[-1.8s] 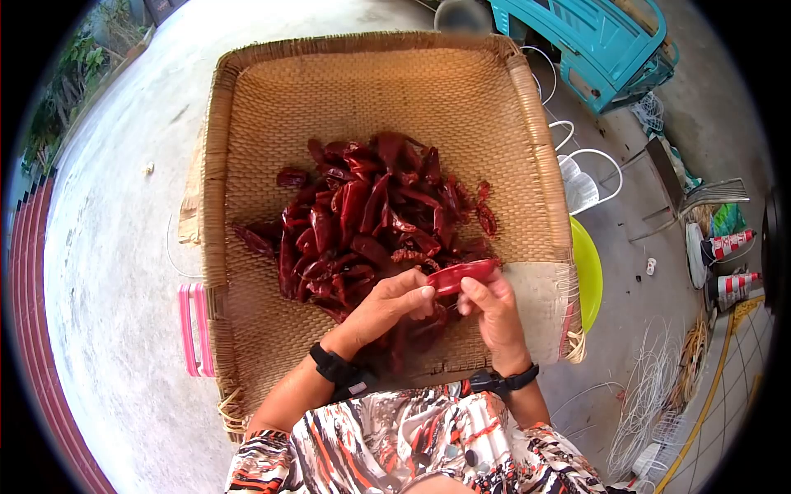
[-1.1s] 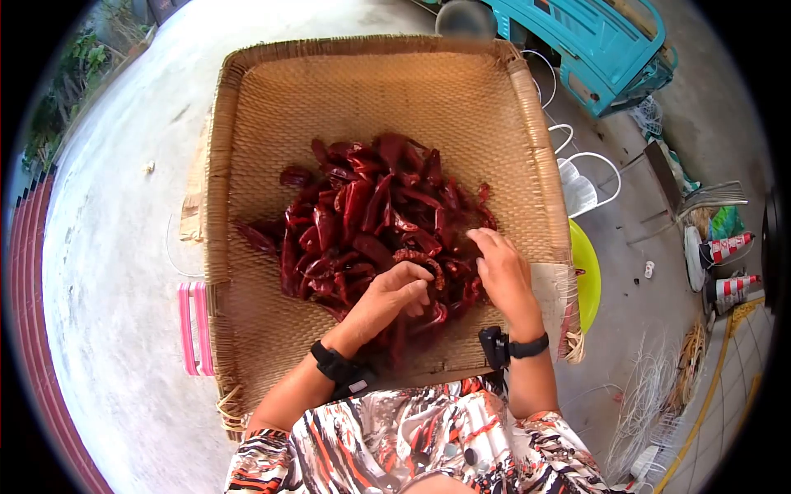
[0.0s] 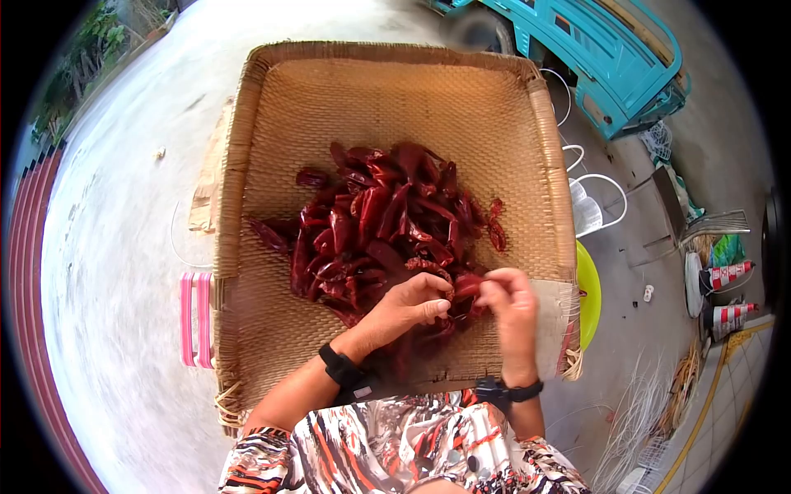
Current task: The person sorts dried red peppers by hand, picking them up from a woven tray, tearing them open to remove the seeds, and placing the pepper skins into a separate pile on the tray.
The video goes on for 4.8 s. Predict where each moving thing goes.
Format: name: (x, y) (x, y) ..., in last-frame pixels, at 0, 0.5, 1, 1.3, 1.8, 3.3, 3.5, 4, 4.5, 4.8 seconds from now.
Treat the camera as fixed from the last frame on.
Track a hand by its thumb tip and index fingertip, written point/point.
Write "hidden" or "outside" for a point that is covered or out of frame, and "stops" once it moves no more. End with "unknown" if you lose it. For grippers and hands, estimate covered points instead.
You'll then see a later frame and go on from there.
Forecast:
dried red pepper: (449, 178) (449, 178) (453, 174) (467, 247) (455, 289) (465, 287) (484, 282) hidden hidden hidden
dried red pepper: hidden hidden hidden hidden hidden (460, 240) (460, 240) (460, 240) (460, 218) (453, 277)
left hand: (447, 298)/(449, 293) (437, 294)/(442, 289) (435, 293)/(442, 289) (435, 286)/(441, 283) (434, 292)/(430, 301) (443, 300)/(446, 306) (443, 294)/(447, 295) (438, 294)/(442, 279) (436, 290)/(442, 280) (429, 278)/(436, 273)
right hand: (486, 284)/(490, 276) (530, 235)/(539, 216) (454, 179)/(458, 162) (469, 248)/(473, 239) (452, 297)/(456, 279) (466, 288)/(468, 270) (493, 281)/(496, 267) (526, 257)/(532, 237) (485, 234)/(485, 222) (482, 287)/(477, 275)

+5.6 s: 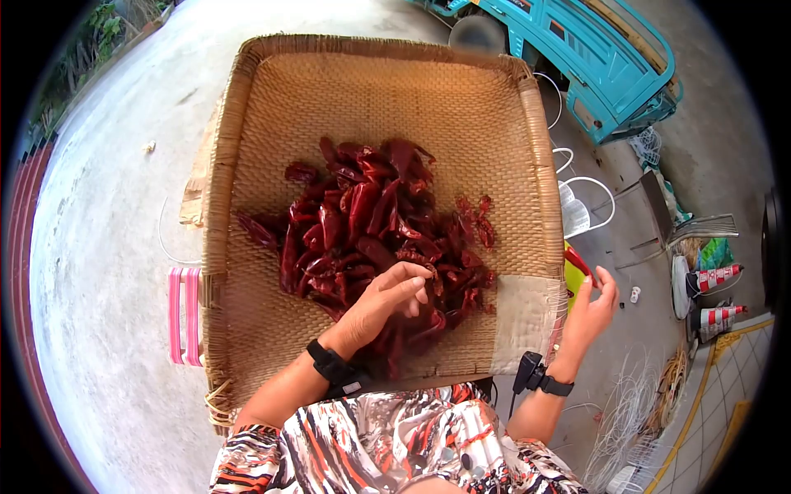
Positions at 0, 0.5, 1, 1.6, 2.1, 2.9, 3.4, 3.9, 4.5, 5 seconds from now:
dried red pepper: hidden (482, 249) (579, 267) hidden hidden hidden hidden hidden hidden hidden
dried red pepper: hidden hidden hidden (462, 234) (431, 291) hidden hidden hidden hidden hidden
dried red pepper: hidden hidden hidden hidden hidden (423, 196) (424, 186) (431, 289) (441, 286) hidden
right hand: (593, 280)/(601, 270) (486, 259)/(488, 247) (595, 271)/(608, 263) (468, 247)/(469, 231) (447, 296)/(443, 281) (427, 215)/(429, 188) (445, 217)/(442, 211) (453, 317)/(449, 312) (463, 305)/(464, 291) (574, 270)/(585, 257)

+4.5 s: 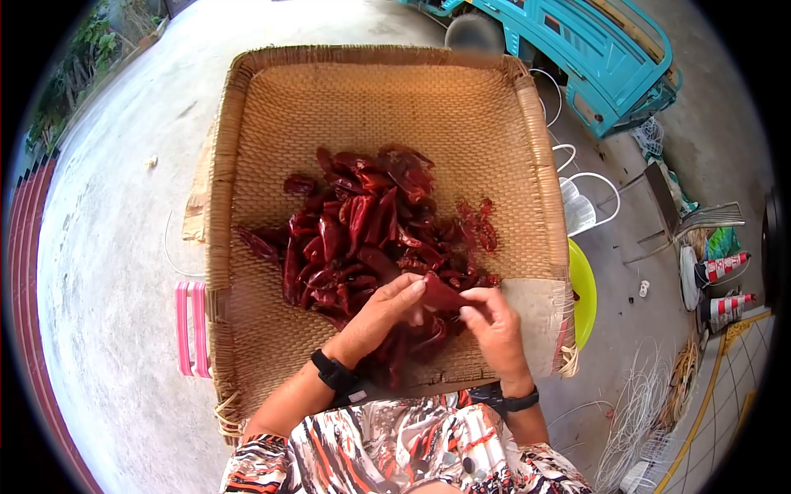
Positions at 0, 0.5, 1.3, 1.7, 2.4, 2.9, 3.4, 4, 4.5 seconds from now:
dried red pepper: hidden hidden (442, 227) (430, 280) (507, 282) hidden hidden hidden hidden
dried red pepper: hidden hidden hidden hidden hidden hidden (438, 243) (415, 281) (529, 248)
left hand: (419, 282)/(432, 289) (419, 288)/(428, 288) (424, 289)/(431, 286) (428, 295)/(431, 293) (432, 302)/(435, 292) (406, 274)/(407, 286) (404, 274)/(413, 277) (394, 265)/(404, 281) (394, 269)/(419, 266)
right hand: (466, 312)/(466, 297) (579, 272)/(589, 257) (447, 240)/(451, 231) (434, 292)/(436, 286) (530, 274)/(529, 270) (500, 272)/(509, 255) (451, 259)/(453, 247) (429, 295)/(436, 285) (534, 271)/(538, 273)

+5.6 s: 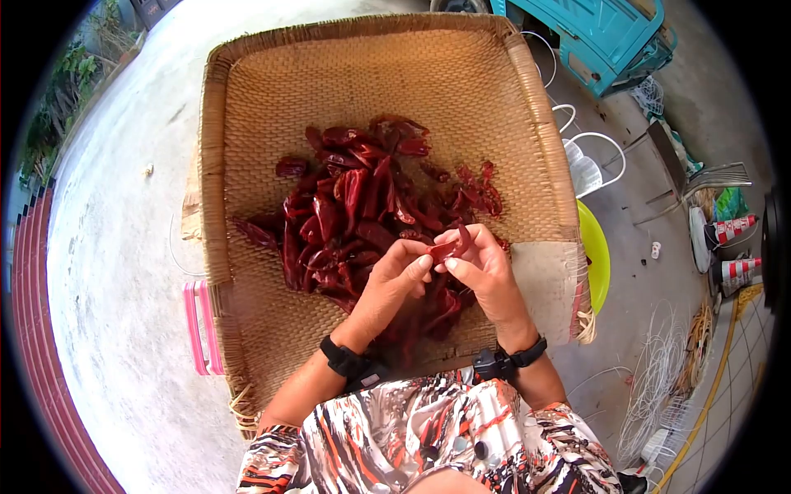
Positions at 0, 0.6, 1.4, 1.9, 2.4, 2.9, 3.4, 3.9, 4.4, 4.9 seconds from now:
dried red pepper: (450, 247) (444, 262) hidden hidden hidden hidden hidden hidden hidden hidden
dried red pepper: hidden hidden (443, 302) (442, 268) (483, 243) hidden hidden hidden hidden hidden
dried red pepper: hidden hidden hidden hidden hidden (474, 289) (467, 285) (454, 288) hidden hidden
left hand: (427, 255)/(430, 251) (431, 263)/(431, 263) (449, 315)/(446, 292) (413, 252)/(413, 258) (422, 256)/(437, 245) (423, 261)/(435, 247) (431, 268)/(433, 246) (432, 267)/(441, 269) (392, 242)/(406, 236) (395, 244)/(408, 238)
right hand: (449, 260)/(449, 241) (449, 267)/(443, 255) (563, 247)/(572, 232) (453, 277)/(453, 257) (512, 248)/(505, 241) (547, 270)/(548, 249) (486, 285)/(483, 275) (469, 288)/(470, 279) (595, 250)/(583, 243) (488, 287)/(479, 278)

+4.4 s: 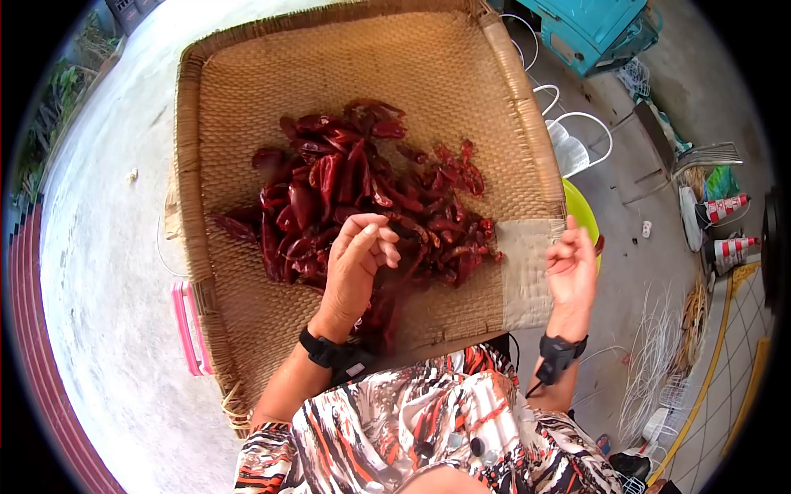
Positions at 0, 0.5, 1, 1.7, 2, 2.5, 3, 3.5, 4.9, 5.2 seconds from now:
dried red pepper: (466, 266) (456, 264) (454, 253) (563, 216) hidden hidden hidden hidden hidden hidden
orange-red dried pepper: hidden hidden hidden hidden hidden (456, 266) (439, 263) hidden hidden hidden
dried red pepper: hidden hidden hidden hidden hidden hidden hidden hidden (496, 201) (576, 204)
left hand: (369, 226)/(383, 220) (372, 228)/(385, 221) (422, 253)/(423, 244) (401, 239)/(410, 231) (386, 233)/(396, 227) (397, 238)/(403, 231) (419, 252)/(426, 246) (391, 231)/(395, 227) (400, 237)/(411, 222) (394, 236)/(404, 224)
right hand: (583, 227)/(570, 220) (473, 269)/(463, 260) (465, 255)/(472, 240) (573, 232)/(567, 223) (540, 235)/(533, 232) (473, 269)/(476, 263) (456, 259)/(453, 256) (534, 208)/(544, 187) (531, 210)/(526, 202) (583, 212)/(591, 203)

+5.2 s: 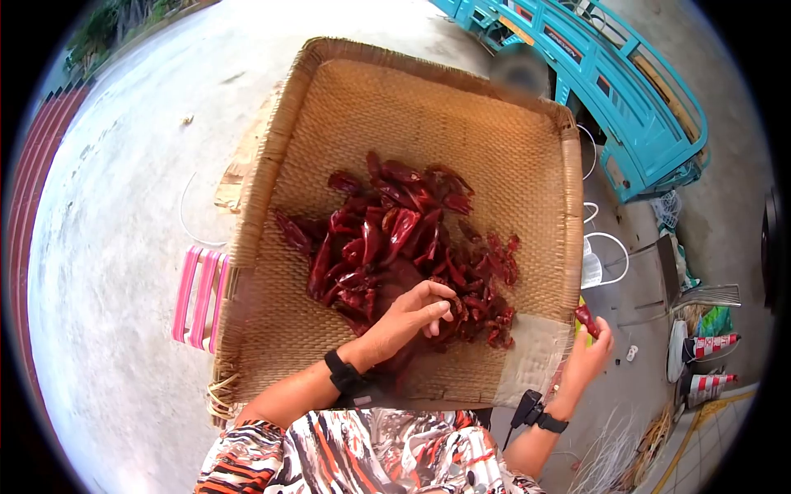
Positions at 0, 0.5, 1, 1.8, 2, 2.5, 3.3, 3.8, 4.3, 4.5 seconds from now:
dried red pepper: hidden (513, 332) (585, 325) hidden hidden hidden hidden hidden hidden hidden
dried red pepper: hidden hidden hidden (444, 249) (453, 273) (486, 292) hidden hidden hidden hidden
dried red pepper: hidden hidden hidden hidden hidden hidden hidden (440, 265) (448, 291) (467, 299)
left hand: (447, 304)/(454, 296) (441, 298)/(446, 292) (439, 298)/(444, 294) (441, 299)/(444, 294) (442, 297)/(446, 287) (445, 300)/(455, 293) (428, 286)/(436, 289) (428, 282)/(428, 273) (432, 284)/(434, 293) (446, 299)/(453, 300)
right hand: (589, 327)/(598, 322) (523, 327)/(533, 313) (583, 327)/(600, 312) (448, 247)/(459, 223) (461, 274)/(465, 256) (503, 294)/(504, 285) (438, 250)/(431, 222) (457, 281)/(463, 268) (458, 304)/(463, 292) (477, 310)/(482, 298)

